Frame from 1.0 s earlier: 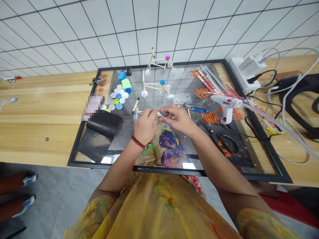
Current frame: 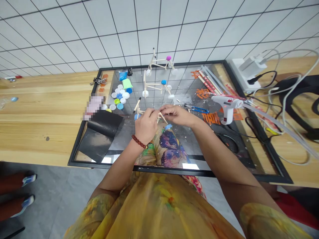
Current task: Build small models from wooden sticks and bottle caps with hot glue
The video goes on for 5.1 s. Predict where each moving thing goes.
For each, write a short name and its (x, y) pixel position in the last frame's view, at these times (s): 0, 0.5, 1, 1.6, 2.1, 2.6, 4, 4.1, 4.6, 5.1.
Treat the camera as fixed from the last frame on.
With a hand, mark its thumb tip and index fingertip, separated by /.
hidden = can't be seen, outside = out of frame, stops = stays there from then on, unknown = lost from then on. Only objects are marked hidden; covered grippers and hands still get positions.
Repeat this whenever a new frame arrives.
left hand: (153, 117)/(159, 113) (153, 114)/(156, 111) (155, 114)/(157, 109) (154, 115)/(158, 111) (153, 114)/(158, 110) (157, 115)/(159, 111) (153, 118)/(156, 113) (151, 118)/(155, 113) (148, 117)/(152, 116) (148, 117)/(154, 113)
right hand: (162, 117)/(158, 120) (165, 116)/(162, 117) (166, 117)/(162, 116) (162, 115)/(161, 114) (160, 116)/(162, 116) (161, 116)/(162, 117) (157, 119)/(156, 116) (157, 119)/(156, 116) (157, 118)/(154, 115) (158, 117)/(154, 114)

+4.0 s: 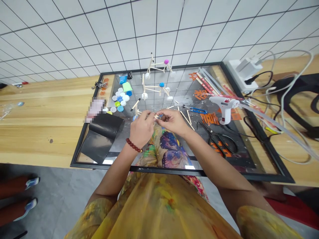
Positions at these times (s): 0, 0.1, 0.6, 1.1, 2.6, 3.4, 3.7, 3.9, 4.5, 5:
stick bike frame with one blue wheel: (137, 111) (137, 111) (133, 113) (133, 113) (133, 114) (124, 108) (123, 104) (124, 105) (129, 106) (132, 104)
left hand: (152, 119)/(155, 114) (150, 119)/(154, 114) (147, 118)/(151, 117) (147, 118)/(153, 114) (148, 117)/(153, 113) (139, 114)/(145, 109) (136, 111)/(143, 109) (136, 111)/(142, 111) (141, 113)/(148, 110) (155, 121)/(157, 120)
right hand: (156, 120)/(155, 117) (156, 120)/(155, 118) (156, 119)/(153, 116) (156, 118)/(152, 115) (160, 115)/(158, 112) (164, 126)/(167, 125) (164, 125)/(165, 124) (158, 128)/(157, 127) (160, 133)/(158, 133) (165, 136)/(160, 135)

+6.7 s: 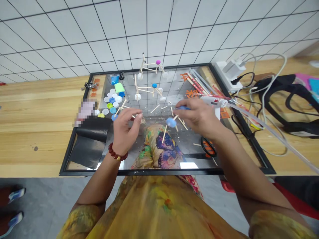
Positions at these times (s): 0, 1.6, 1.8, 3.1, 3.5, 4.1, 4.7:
stick axle with two blue cap wheels: (175, 116) (160, 123) (157, 121) (157, 117) (156, 117) (161, 120) (166, 114)
left hand: (147, 120)/(148, 116) (163, 119)/(158, 120) (159, 117)/(155, 117) (162, 119)/(158, 119) (160, 119)/(158, 119) (162, 120)/(160, 119) (166, 123)/(161, 117)
right hand: (178, 114)/(172, 115) (163, 119)/(163, 121) unknown

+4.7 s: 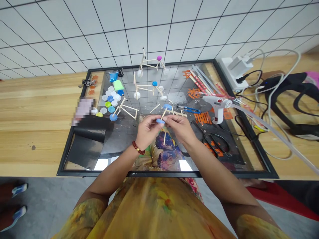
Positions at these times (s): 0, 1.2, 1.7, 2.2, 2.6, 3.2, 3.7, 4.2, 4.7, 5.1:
stick axle with two blue cap wheels: (165, 114) (158, 130) (163, 131) (157, 128) (156, 119) (152, 115) (152, 115) (151, 114) (154, 113) (152, 118)
left hand: (165, 124)/(160, 117) (157, 116)/(161, 120) (161, 119)/(165, 120) (155, 114)/(158, 119) (151, 112)/(151, 110) (151, 114)/(150, 111) (152, 113)/(152, 111) (147, 112)/(149, 108) (154, 117)/(151, 112) (158, 117)/(153, 118)
right hand: (162, 119)/(163, 121) (158, 126)/(157, 127) (159, 125)/(162, 128) unknown

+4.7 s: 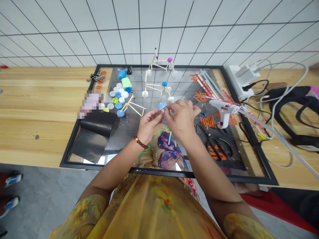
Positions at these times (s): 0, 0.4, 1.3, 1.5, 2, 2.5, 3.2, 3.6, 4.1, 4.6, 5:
stick axle with two blue cap wheels: (163, 112) (161, 116) (159, 116) (160, 117) (163, 124) (164, 125) (163, 122) (159, 115) (156, 115) (143, 107) (147, 111)
left hand: (164, 115)/(160, 111) (167, 116)/(161, 117) (162, 113)/(159, 117) (163, 115)/(159, 118) (167, 120)/(163, 124) (168, 122)/(164, 126) (166, 120)/(165, 124) (160, 112)/(157, 115) (157, 112)/(155, 115) (145, 104)/(144, 108) (149, 108)/(147, 114)
right hand: (166, 108)/(164, 112) (163, 112)/(161, 115) (175, 99)/(178, 101) (163, 115)/(163, 113) (166, 119)/(165, 117) (163, 120)/(163, 120) (166, 116)/(168, 120) (172, 139)/(173, 138) (165, 130)/(163, 120) (179, 134)/(179, 122) (169, 122)/(169, 120)

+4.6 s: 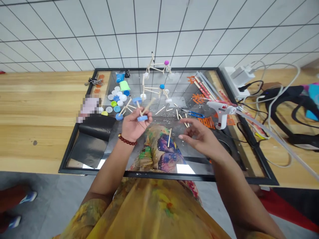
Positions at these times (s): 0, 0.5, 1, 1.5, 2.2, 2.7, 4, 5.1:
stick axle with two blue cap wheels: (141, 110) (145, 115) (133, 109) (151, 115) (159, 121) stops
white hot glue gun: (221, 110) (221, 110) (221, 110) (220, 109) (198, 121) (185, 123) (183, 120) (182, 121)
left hand: (142, 108)/(142, 111) (147, 111)/(145, 117) (135, 106)/(136, 111) (152, 111)/(150, 114) (161, 118)/(159, 121) stops
right hand: (178, 136)/(177, 124) (167, 124)/(167, 123) (193, 118)/(191, 122) (217, 115)/(220, 116) (191, 127)/(192, 129) (181, 130)/(181, 133) (180, 125)/(182, 129) (179, 126)/(181, 131)

